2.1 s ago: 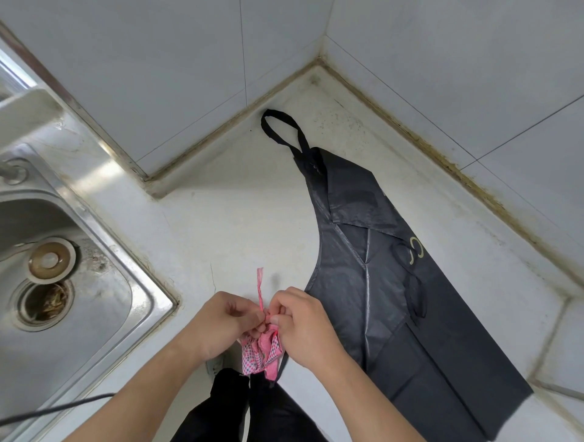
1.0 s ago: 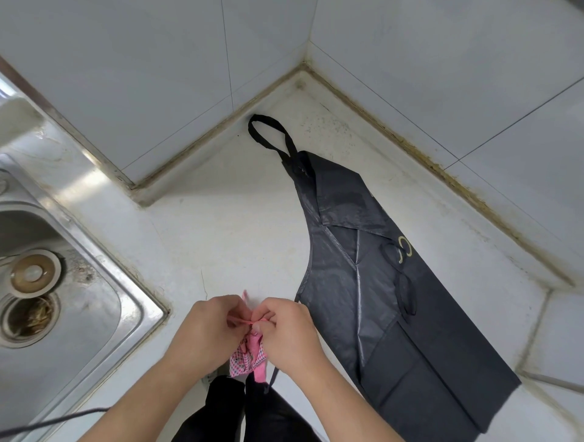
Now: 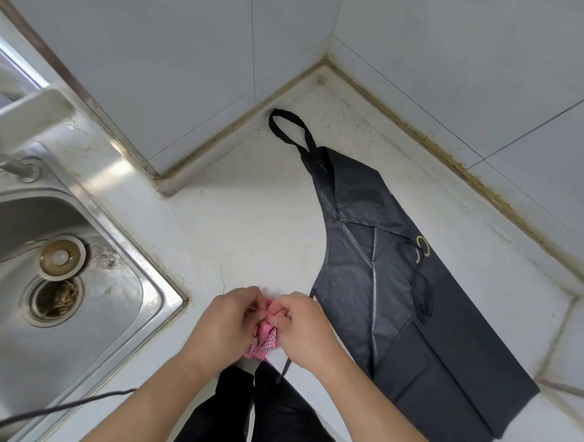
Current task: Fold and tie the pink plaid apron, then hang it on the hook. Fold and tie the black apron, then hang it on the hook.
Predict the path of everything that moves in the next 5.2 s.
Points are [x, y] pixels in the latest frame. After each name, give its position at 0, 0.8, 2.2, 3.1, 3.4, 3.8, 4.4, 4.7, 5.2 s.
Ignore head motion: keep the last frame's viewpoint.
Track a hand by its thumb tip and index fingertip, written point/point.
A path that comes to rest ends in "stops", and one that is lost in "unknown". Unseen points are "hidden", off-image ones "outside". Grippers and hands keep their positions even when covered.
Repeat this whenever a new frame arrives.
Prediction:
pink plaid apron: [263, 335] [267, 316] [268, 317] outside hidden hidden hidden hidden hidden
left hand: [257, 313]/[263, 317] [265, 319]/[265, 322] [282, 316]/[265, 317] outside outside unknown

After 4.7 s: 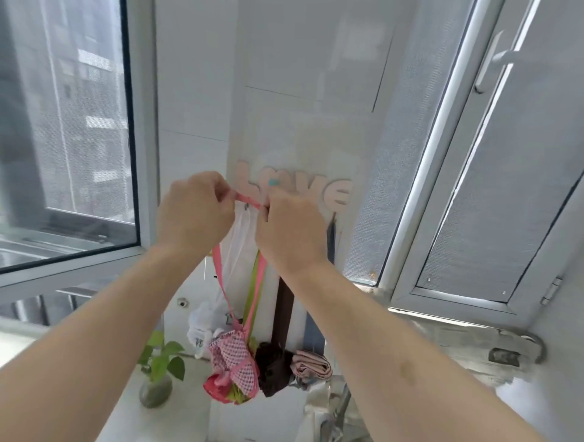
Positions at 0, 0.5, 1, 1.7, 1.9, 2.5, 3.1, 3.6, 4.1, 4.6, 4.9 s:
pink plaid apron: [233, 363] [239, 389] hidden hidden hidden hidden hidden hidden hidden hidden hidden
left hand: [231, 190]/[231, 195] [242, 254]/[223, 231] outside outside outside outside outside outside outside outside outside
right hand: [272, 213]/[269, 201] [258, 276]/[256, 279] outside unknown

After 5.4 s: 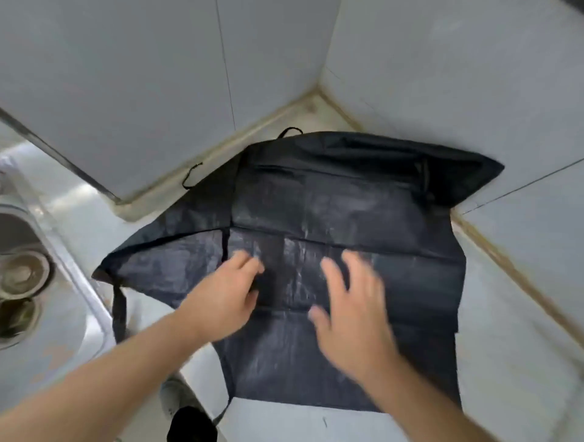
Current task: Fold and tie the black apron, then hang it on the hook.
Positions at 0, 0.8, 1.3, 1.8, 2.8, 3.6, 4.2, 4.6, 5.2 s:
black apron with gold print: [306, 264] [290, 305] [279, 351] [284, 360] [281, 345] [309, 330] [299, 338] [291, 361] [289, 360]
left hand: [254, 294]/[262, 271] outside/[242, 389] [140, 424]/[147, 432] [177, 374]/[190, 329] [197, 393]/[174, 413] [263, 254]/[251, 240] [280, 337]/[258, 318] [246, 243]/[263, 239] [250, 250]/[245, 257]
right hand: [314, 313]/[328, 262] [298, 421]/[304, 428] outside outside outside [485, 349]/[476, 350] [336, 399]/[352, 348] [334, 420]/[347, 361] [338, 417]/[348, 361]

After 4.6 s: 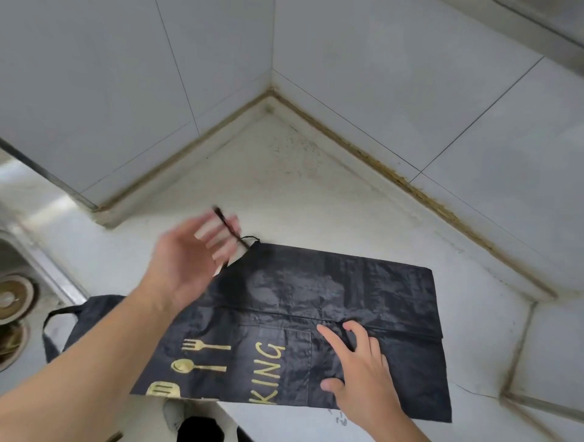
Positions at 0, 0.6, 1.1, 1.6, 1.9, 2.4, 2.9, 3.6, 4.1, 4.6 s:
black apron with gold print: [274, 328] [272, 327] [273, 328] [271, 329] [270, 333] [268, 314] [276, 291] [279, 288] [270, 283] [271, 288]
left hand: [215, 220]/[230, 216] [225, 238]/[222, 244] [244, 253]/[251, 241] [258, 361]/[264, 339] [253, 408]/[260, 367] [165, 359]/[186, 342] [90, 298]/[104, 298] [174, 261]/[185, 235] [243, 302]/[236, 265] [245, 311]/[237, 270]
right hand: [320, 375]/[324, 320] [323, 373]/[324, 320] [322, 373]/[325, 320] [305, 406]/[298, 357] [315, 394]/[310, 394] [366, 390]/[347, 354] [423, 355]/[393, 334] [436, 283]/[432, 279] [349, 322]/[354, 291] [420, 330]/[426, 338]

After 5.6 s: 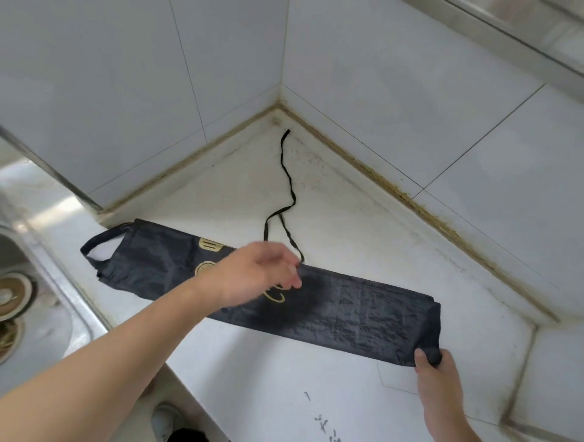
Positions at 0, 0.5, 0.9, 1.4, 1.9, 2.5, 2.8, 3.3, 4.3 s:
black apron with gold print: [269, 303] [264, 290] [280, 301] [292, 307] [247, 312] [251, 314] [254, 316] [252, 326] [274, 328]
left hand: [293, 276]/[300, 272] [281, 322]/[286, 316] [301, 342]/[302, 296] [309, 297]/[316, 319] [239, 312]/[243, 320] [241, 314]/[245, 304] [213, 313]/[215, 306] [176, 337]/[169, 323] [251, 358]/[235, 306]
right hand: [419, 353]/[421, 362] [418, 352]/[419, 360] [431, 340]/[426, 346] [373, 322]/[374, 357] [311, 374]/[305, 320] [352, 356]/[339, 347] [350, 362]/[350, 350] [343, 366]/[346, 340] [306, 352]/[318, 315]

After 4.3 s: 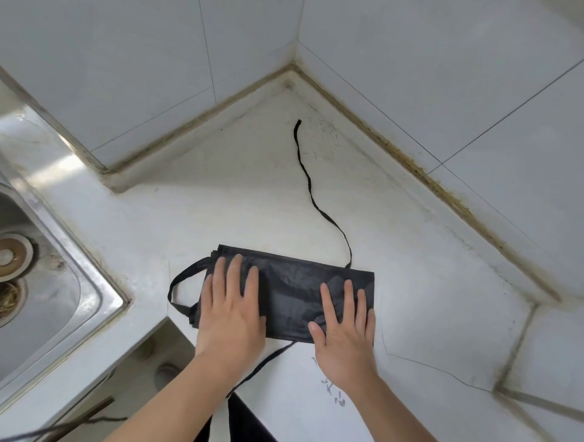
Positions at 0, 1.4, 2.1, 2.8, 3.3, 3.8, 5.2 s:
black apron with gold print: [285, 296] [293, 296] [253, 294] [251, 300] [256, 299] [264, 298] [237, 304]
left hand: [261, 324]/[246, 274] [292, 322]/[289, 274] [233, 269]/[247, 270] [256, 330]/[236, 273] [254, 333]/[252, 284] [272, 330]/[266, 269] [234, 315]/[230, 293]
right hand: [316, 321]/[329, 285] [331, 324]/[335, 335] [263, 330]/[265, 277] [261, 329]/[266, 284] [279, 329]/[297, 323] [276, 329]/[281, 309] [258, 325]/[247, 302]

